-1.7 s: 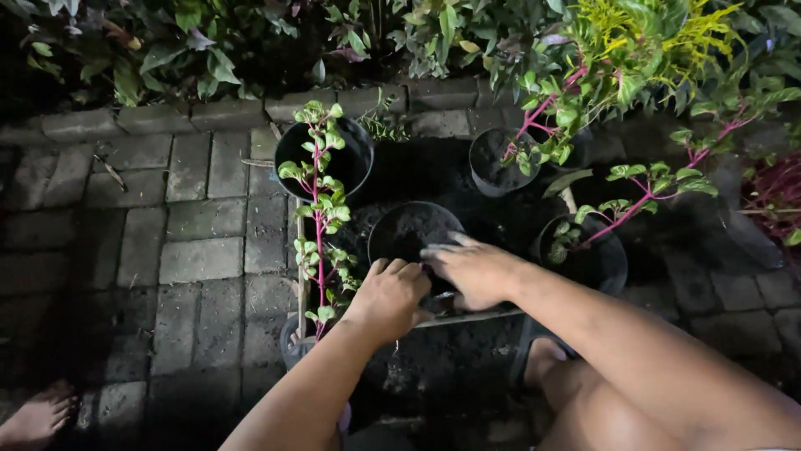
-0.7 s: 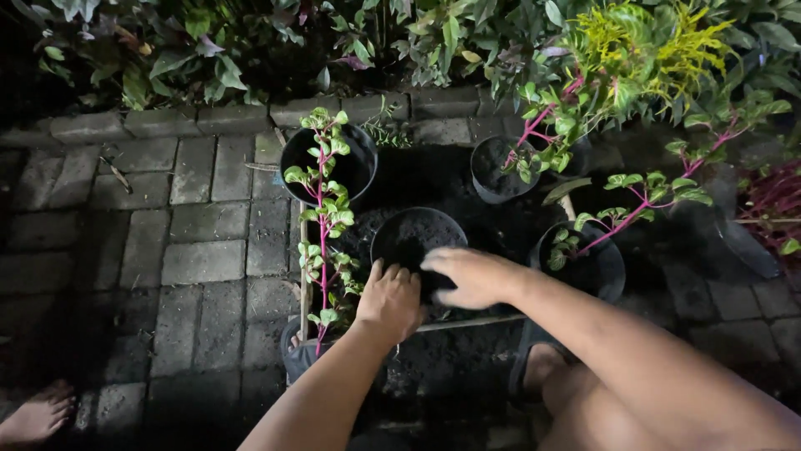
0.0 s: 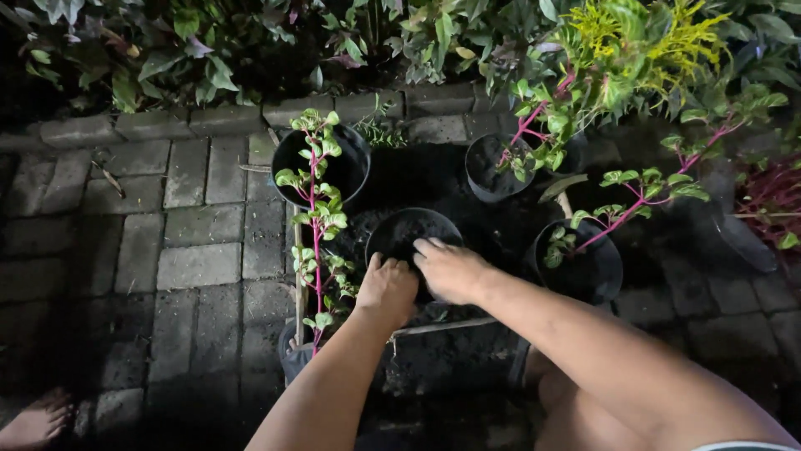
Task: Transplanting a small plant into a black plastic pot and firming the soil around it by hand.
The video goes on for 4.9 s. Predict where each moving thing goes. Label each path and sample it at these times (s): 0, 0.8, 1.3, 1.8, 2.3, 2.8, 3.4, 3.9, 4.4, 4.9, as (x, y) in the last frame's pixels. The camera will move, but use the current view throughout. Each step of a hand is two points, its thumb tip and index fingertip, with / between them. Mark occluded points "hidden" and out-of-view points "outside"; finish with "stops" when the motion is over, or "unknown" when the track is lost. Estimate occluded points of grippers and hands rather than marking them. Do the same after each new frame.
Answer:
left hand: (413, 306)/(406, 281) (398, 295)/(396, 283) (408, 315)/(397, 282) (412, 312)/(404, 290) (411, 311)/(405, 291) (394, 289)/(394, 280) (391, 300)/(389, 285) (394, 303)/(395, 294) (383, 311)/(395, 290) (396, 330)/(400, 289)
right hand: (427, 271)/(426, 266) (408, 296)/(432, 289) (417, 282)/(426, 271) (414, 261)/(413, 243) (420, 262)/(416, 236) (419, 293)/(428, 287) (413, 298)/(432, 295) (428, 330)/(421, 298) (423, 339)/(419, 307) (451, 304)/(433, 268)

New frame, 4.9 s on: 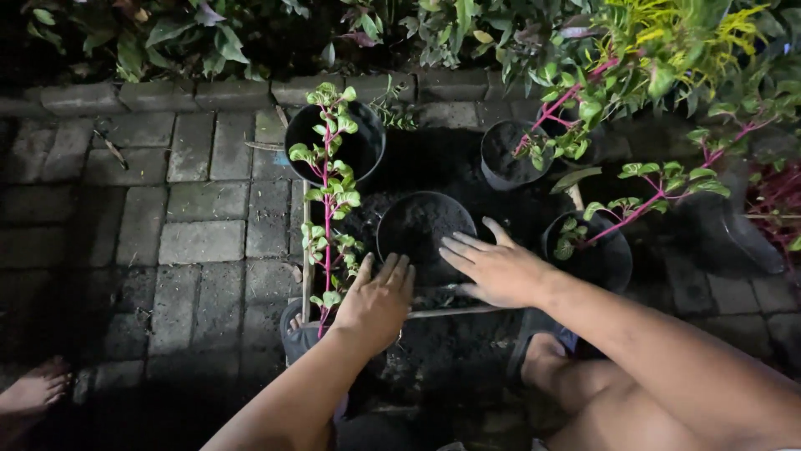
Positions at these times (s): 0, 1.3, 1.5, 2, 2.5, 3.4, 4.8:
leafy plant cutting with pink stem: (328, 200) (328, 200) (330, 198) (332, 193) (428, 113) (511, 115) (487, 118)
left hand: (407, 313)/(412, 273) (406, 268)/(406, 268) (360, 246)/(344, 236) (348, 242)/(340, 240) (468, 227)/(447, 213) (429, 285)/(429, 257) (427, 273)/(430, 254)
right hand: (464, 289)/(446, 253) (460, 252)/(444, 240) (478, 236)/(479, 232) (494, 243)/(490, 236) (446, 260)/(442, 256) (469, 202)/(480, 201) (469, 225)/(478, 213)

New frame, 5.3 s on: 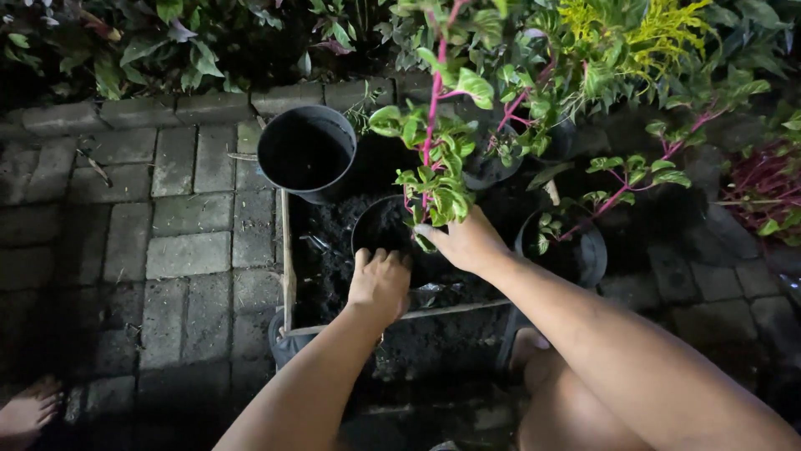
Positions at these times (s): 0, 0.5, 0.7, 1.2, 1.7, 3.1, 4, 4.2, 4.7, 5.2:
leafy plant cutting with pink stem: (434, 135) (389, 153) (396, 152) (377, 172) (398, 168) (402, 161) (391, 159) (376, 161) (382, 166) (386, 161)
left hand: (405, 294)/(403, 268) (404, 303)/(413, 267) (415, 313)/(423, 283) (418, 308)/(423, 291) (418, 309)/(415, 288) (399, 245)/(399, 219) (390, 238)/(394, 220) (391, 237)/(395, 225) (384, 248)/(396, 225) (398, 252)/(393, 226)
right hand: (410, 218)/(425, 207) (409, 234)/(418, 229) (408, 232)/(414, 224) (411, 238)/(418, 239) (411, 233)/(417, 239) (432, 269)/(443, 243) (422, 292)/(432, 283) (413, 283)/(428, 277) (420, 285)/(435, 281) (399, 238)/(407, 220)

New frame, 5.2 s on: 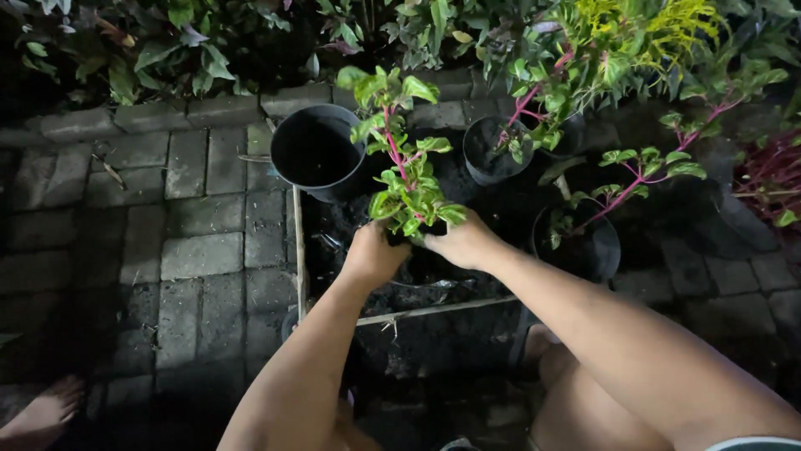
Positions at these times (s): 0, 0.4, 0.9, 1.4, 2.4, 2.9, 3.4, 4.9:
leafy plant cutting with pink stem: (398, 157) (430, 145) (437, 149) (462, 158) (392, 165) (377, 158) stops
left hand: (411, 246)/(405, 221) (398, 249)/(397, 235) (411, 240)/(403, 227) (444, 314)/(424, 275) (417, 299)/(405, 285) (409, 261)/(399, 236) (411, 270)/(406, 241) (389, 289)/(388, 284)
right hand: (411, 233)/(419, 215) (420, 224)/(422, 214) (423, 228)/(424, 219) (428, 229)/(431, 224) (415, 234)/(418, 234) (450, 231)/(450, 227) (431, 251)/(430, 235) (431, 299)/(454, 297)

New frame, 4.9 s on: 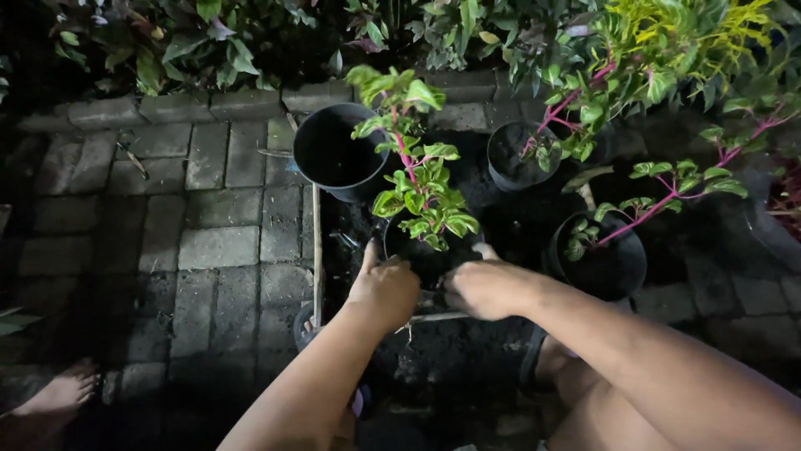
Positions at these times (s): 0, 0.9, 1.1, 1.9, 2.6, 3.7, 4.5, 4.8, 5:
left hand: (406, 294)/(405, 288) (388, 261)/(395, 253) (388, 267)/(395, 260) (427, 299)/(423, 263) (439, 296)/(433, 260) (435, 274)/(428, 242) (436, 292)/(427, 262) (429, 289)/(427, 261) (425, 300)/(426, 288)
right hand: (449, 306)/(472, 306) (426, 320)/(435, 296) (431, 323)/(442, 296) (441, 325)/(435, 284) (462, 297)/(453, 258) (441, 277)/(452, 238) (461, 286)/(455, 251) (469, 291)/(464, 271) (460, 290)/(464, 278)

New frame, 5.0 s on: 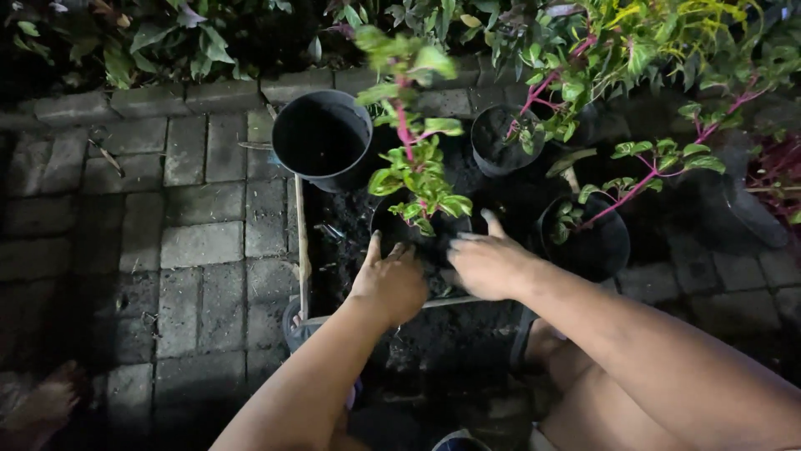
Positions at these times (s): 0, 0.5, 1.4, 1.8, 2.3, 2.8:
left hand: (414, 287)/(415, 276) (422, 281)/(417, 265) (423, 280)/(416, 265) (415, 272)/(413, 260) (414, 265)/(416, 254) (402, 251)/(408, 242)
right hand: (449, 276)/(453, 264) (458, 237)/(458, 234) (458, 252)/(452, 246) (456, 250)/(448, 241) (470, 235)/(466, 217) (440, 278)/(445, 270)

